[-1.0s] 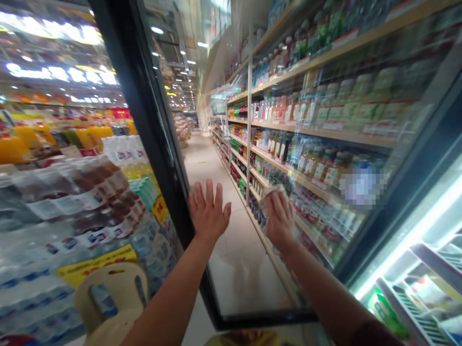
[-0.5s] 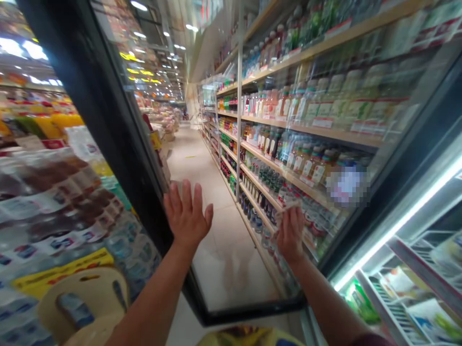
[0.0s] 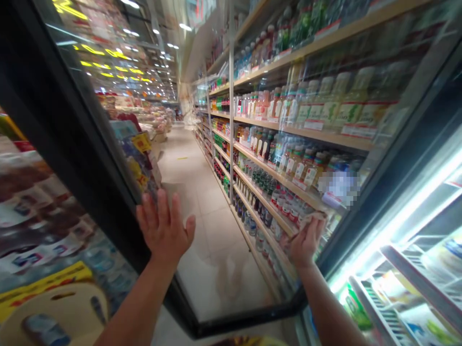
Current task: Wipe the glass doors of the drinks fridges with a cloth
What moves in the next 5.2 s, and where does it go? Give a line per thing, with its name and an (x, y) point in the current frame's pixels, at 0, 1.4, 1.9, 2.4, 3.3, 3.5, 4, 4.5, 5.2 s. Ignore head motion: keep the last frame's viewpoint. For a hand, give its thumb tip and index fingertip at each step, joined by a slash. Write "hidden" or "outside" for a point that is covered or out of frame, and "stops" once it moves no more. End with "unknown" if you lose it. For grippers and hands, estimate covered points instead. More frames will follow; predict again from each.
beige cleaning cloth: (310, 225) (331, 234) (331, 233) (314, 206) (150, 97) (160, 39) outside outside outside
black-framed glass fridge door: (242, 163) hidden hidden hidden (243, 178) (249, 177) (247, 188) (249, 182) (262, 179)
right hand: (307, 225)/(319, 210) (319, 239)/(330, 230) (315, 243)/(325, 233) (301, 219)/(312, 203) (185, 141)/(147, 97) (191, 111)/(144, 60) outside outside (261, 0)/outside

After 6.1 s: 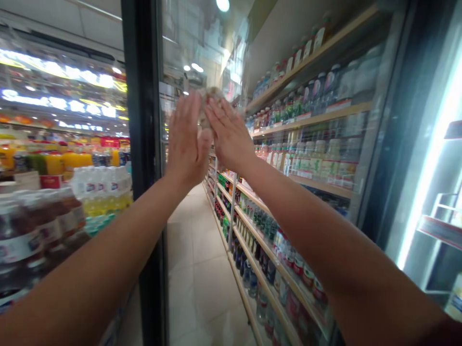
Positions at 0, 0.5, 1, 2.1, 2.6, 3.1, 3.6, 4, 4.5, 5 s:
beige cleaning cloth: (210, 104) (236, 106) (242, 123) (184, 135) (228, 200) (230, 213) (224, 210) (233, 209) (219, 185) (207, 177)
black-framed glass fridge door: (256, 207) (255, 201) (254, 203) (257, 209) (259, 211) (267, 207) (275, 218) (279, 227) (273, 223) (274, 225)
left hand: (213, 134)/(202, 96) (266, 150)/(265, 120) (240, 155)/(247, 130) (217, 179)/(217, 151) (220, 223)/(236, 209) (223, 226)/(239, 210) (221, 232)/(237, 213) (228, 234)/(242, 211) (225, 227)/(235, 204) (227, 216)/(232, 190)
right hand: (218, 129)/(207, 104) (281, 167)/(285, 140) (287, 175)/(286, 149) (287, 176)/(283, 153) (287, 175)/(283, 152) (285, 177)/(283, 152) (293, 199)/(292, 177) (296, 199)/(293, 177) stops

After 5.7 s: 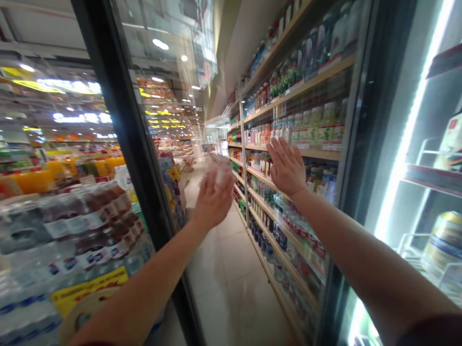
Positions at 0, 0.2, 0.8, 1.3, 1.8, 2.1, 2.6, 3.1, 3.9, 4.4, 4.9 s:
beige cleaning cloth: (219, 169) (216, 160) (219, 163) (223, 161) (237, 162) (230, 158) (257, 128) (244, 125) (282, 115) (279, 119) (248, 117)
black-framed glass fridge door: (253, 187) (251, 187) (258, 183) (247, 166) (247, 166) (254, 163) (262, 164) stops
left hand: (227, 193)/(230, 175) (227, 191)/(232, 174) (231, 186)/(233, 168) (228, 185)/(214, 168) (226, 195)/(219, 181) (231, 190)/(223, 178) (231, 184)/(224, 173) stops
right hand: (274, 165)/(266, 145) (273, 165)/(266, 145) (269, 164)/(263, 144) (224, 179)/(219, 161) (236, 173)/(233, 156) (237, 167)/(226, 152) (247, 149)/(242, 134) (242, 135)/(244, 121) (275, 126)/(284, 106) (275, 135)/(279, 115) (247, 126)/(250, 111)

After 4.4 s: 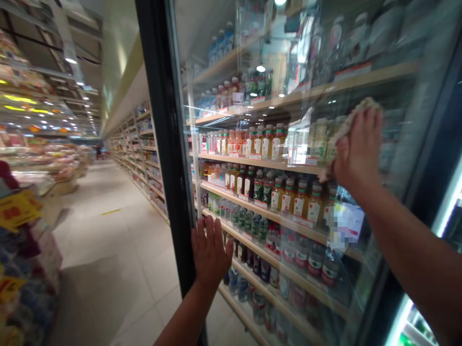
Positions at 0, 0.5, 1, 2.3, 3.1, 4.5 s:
beige cleaning cloth: (355, 123) (287, 110) (287, 129) (370, 124) (326, 195) (442, 192)
black-framed glass fridge door: (290, 190) (290, 191) (291, 186) (285, 183) (285, 183) (325, 245)
left hand: (230, 237)/(218, 222) (231, 234)/(219, 218) (231, 228)/(220, 212) stops
right hand: (336, 147)/(352, 117) (285, 128)/(292, 101) (289, 154)/(292, 127) (350, 135)/(372, 109) (314, 208)/(320, 190) (414, 211)/(442, 173)

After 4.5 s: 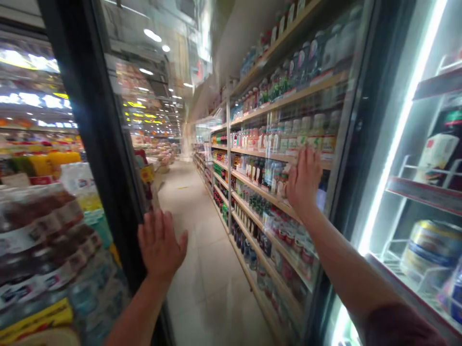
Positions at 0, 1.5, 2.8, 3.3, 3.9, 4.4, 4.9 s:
beige cleaning cloth: (299, 165) (192, 178) (212, 216) (199, 211) (183, 196) (182, 176) (217, 175)
black-framed glass fridge door: (238, 187) (237, 200) (237, 190) (237, 192) (238, 186) (244, 178) (250, 177)
left hand: (185, 230)/(168, 213) (176, 263)/(152, 244) (177, 261)/(152, 242) (216, 230)/(210, 207) (213, 214)/(205, 193) (213, 196)/(207, 176) (221, 191)/(224, 173)
right hand: (285, 176)/(294, 153) (223, 181)/(191, 163) (218, 241)/(203, 221) (259, 250)/(257, 234) (252, 248)/(250, 233) (253, 239)/(249, 226) (256, 239)/(249, 228)

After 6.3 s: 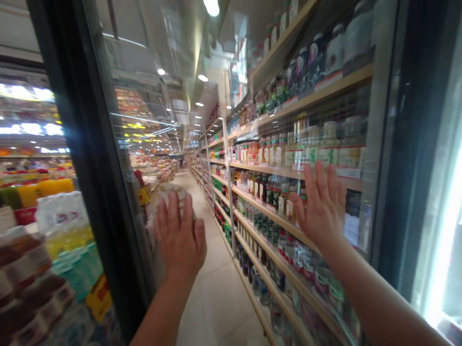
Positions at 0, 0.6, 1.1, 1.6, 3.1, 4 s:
beige cleaning cloth: (169, 202) (186, 222) (209, 229) (221, 238) (254, 157) (239, 256)
black-framed glass fridge door: (253, 197) (259, 206) (263, 218) (265, 211) (252, 214) (262, 224)
left hand: (207, 224)/(198, 202) (220, 239)/(212, 218) (232, 242)/(228, 219) (241, 258)/(235, 229) (255, 190)/(255, 162) (236, 278)/(254, 256)
right hand: (292, 195)/(308, 166) (293, 193)/(307, 164) (298, 193)/(304, 165) (305, 194)/(308, 164) stops

